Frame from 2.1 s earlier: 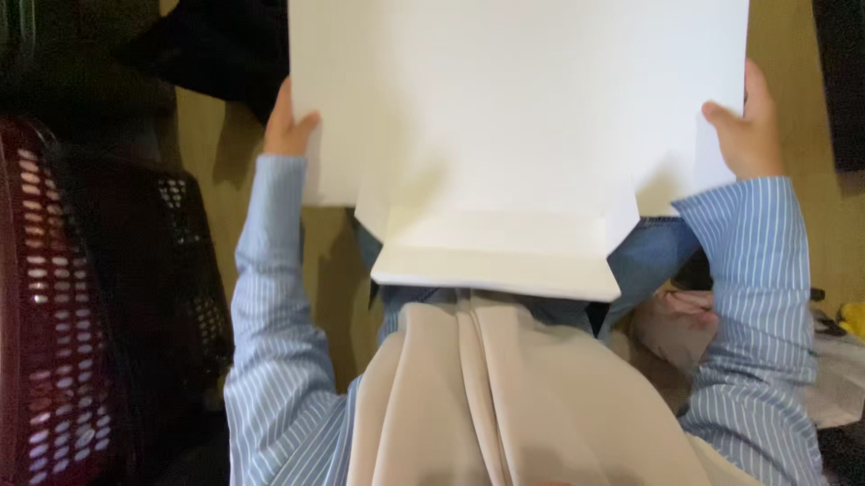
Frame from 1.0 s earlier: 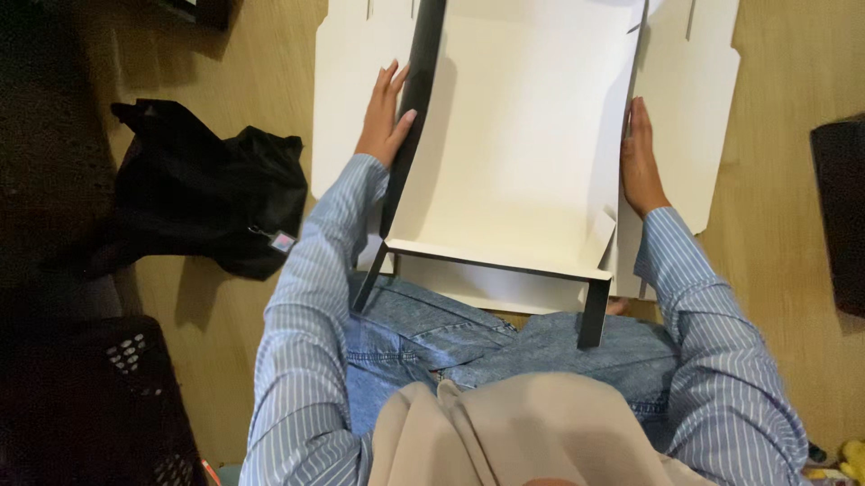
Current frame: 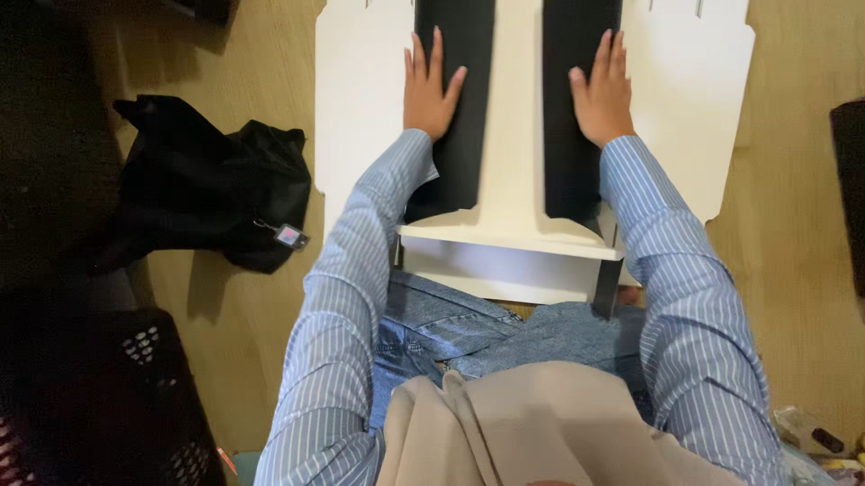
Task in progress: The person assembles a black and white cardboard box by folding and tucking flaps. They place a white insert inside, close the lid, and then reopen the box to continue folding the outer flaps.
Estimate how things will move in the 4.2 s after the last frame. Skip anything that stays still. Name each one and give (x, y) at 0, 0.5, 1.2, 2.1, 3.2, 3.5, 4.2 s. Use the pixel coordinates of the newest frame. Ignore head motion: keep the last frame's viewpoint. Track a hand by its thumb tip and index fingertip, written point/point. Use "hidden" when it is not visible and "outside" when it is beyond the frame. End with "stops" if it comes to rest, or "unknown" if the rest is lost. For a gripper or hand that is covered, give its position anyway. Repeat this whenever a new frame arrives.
black and white cardboard box: (515, 108) (507, 93) (506, 92) (517, 88) (515, 91) (514, 97) (512, 83)
left hand: (461, 71)/(434, 32) (479, 84)/(455, 37) (471, 82)/(452, 36) (481, 16)/outside (459, 182)/(470, 132) (447, 157)/(440, 108) (401, 74)/(417, 83)
right hand: (573, 71)/(611, 31) (537, 84)/(583, 33) (557, 36)/outside (543, 186)/(532, 144) (543, 182)/(532, 146) (567, 151)/(596, 104) (677, 61)/(690, 17)

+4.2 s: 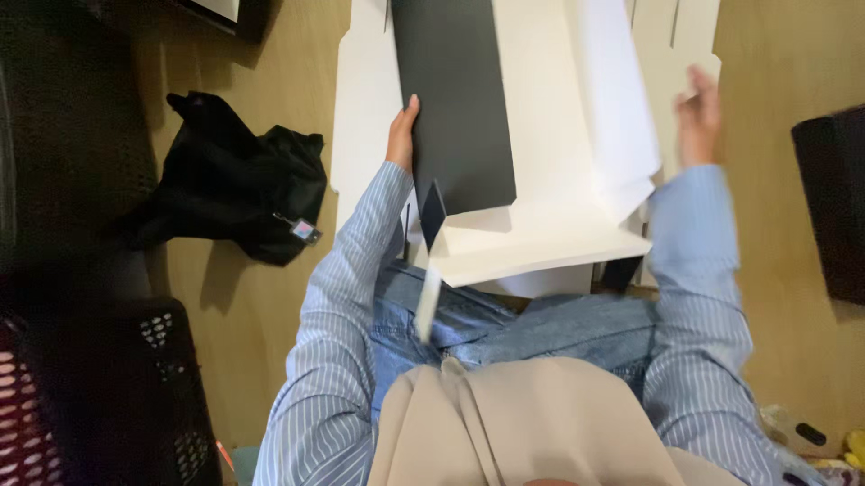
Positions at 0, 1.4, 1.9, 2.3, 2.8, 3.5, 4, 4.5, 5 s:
black and white cardboard box: (520, 108) (494, 290) (493, 304) (493, 293) (498, 315) (492, 325) (497, 316) (501, 318) (500, 328)
left hand: (414, 97)/(429, 105) (502, 364)/(505, 349) (477, 383)/(489, 315) (474, 381)/(486, 313) (479, 395)/(486, 345) (472, 410)/(482, 380) (470, 416)/(490, 385) (372, 384)/(384, 353) (380, 405)/(386, 379)
right hand: (680, 93)/(693, 53) (528, 405)/(501, 311) (530, 395)/(503, 309) (528, 399)/(506, 321) (533, 407)/(511, 353) (564, 423)/(552, 382) (621, 415)/(616, 378) (630, 437)/(624, 413) (618, 430)/(614, 413)

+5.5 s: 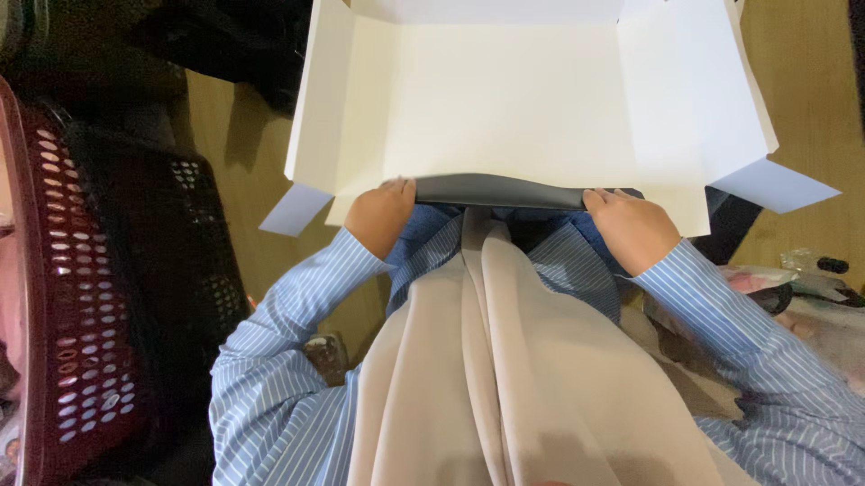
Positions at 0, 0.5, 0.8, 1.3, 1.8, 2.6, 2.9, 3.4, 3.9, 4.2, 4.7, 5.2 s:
left hand: (401, 200)/(405, 181) (411, 211)/(413, 205) (424, 205)/(428, 191) (449, 217)/(464, 187) (465, 218)/(478, 191) (487, 226)/(486, 166) (491, 224)/(492, 168) (483, 216)/(487, 185) (489, 215)/(488, 197) stops
right hand: (602, 216)/(595, 200) (578, 214)/(578, 204) (556, 213)/(558, 193) (539, 216)/(528, 192) (520, 218)/(507, 194) (500, 182)/(503, 171) (500, 177)/(508, 172) (505, 235)/(504, 183) (525, 208)/(515, 187) (538, 200)/(530, 195) (573, 201)/(560, 185) (586, 198)/(581, 178)

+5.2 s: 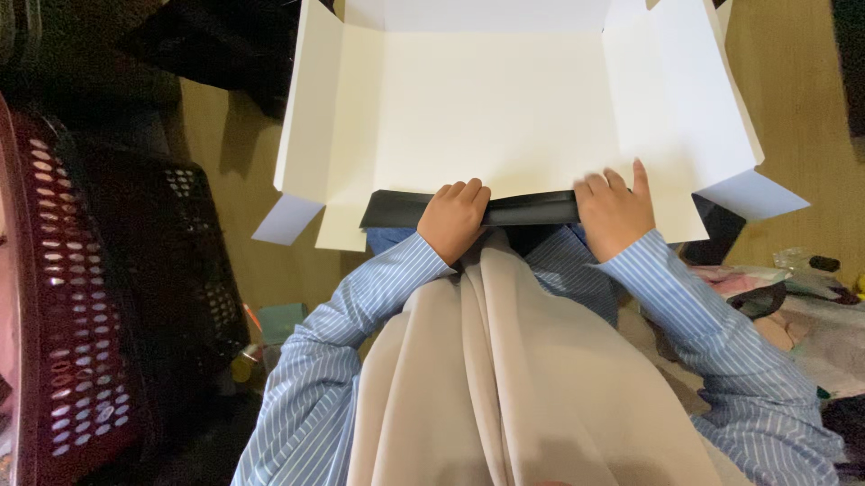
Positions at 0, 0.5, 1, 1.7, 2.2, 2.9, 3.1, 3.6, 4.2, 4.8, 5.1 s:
black and white cardboard box: (495, 115) (494, 115) (496, 114) (506, 117) (508, 121) (512, 114) (512, 116) (514, 115) (510, 115) (506, 118) (486, 132)
left hand: (485, 226)/(481, 204) (483, 225)/(480, 203) (486, 225)/(482, 204) (463, 217)/(471, 201) (472, 229)/(473, 215) (446, 226)/(451, 210) (443, 228)/(448, 210) (440, 223)/(442, 219) (425, 228)/(426, 223) (417, 232)/(424, 221) (394, 236)/(401, 224)
right hand: (585, 206)/(580, 185) (609, 202)/(607, 191) (603, 205)/(596, 185) (543, 211)/(535, 203) (507, 212)/(503, 210) (483, 231)/(477, 208) (486, 222)/(477, 213) (471, 222)/(470, 219) (457, 225)/(457, 223) (455, 231)/(448, 225) (504, 243)/(505, 210)

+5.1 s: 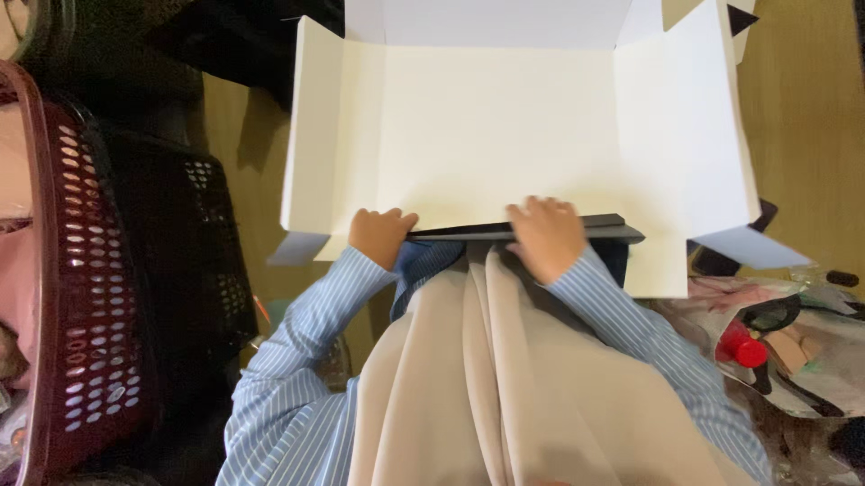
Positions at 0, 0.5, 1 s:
black and white cardboard box: (497, 135) (491, 140) (485, 148)
left hand: (403, 237)/(411, 224) (473, 262)/(487, 245) (479, 266)/(491, 255)
right hand: (513, 246)/(515, 213) (543, 303)/(529, 258) (550, 12)/outside

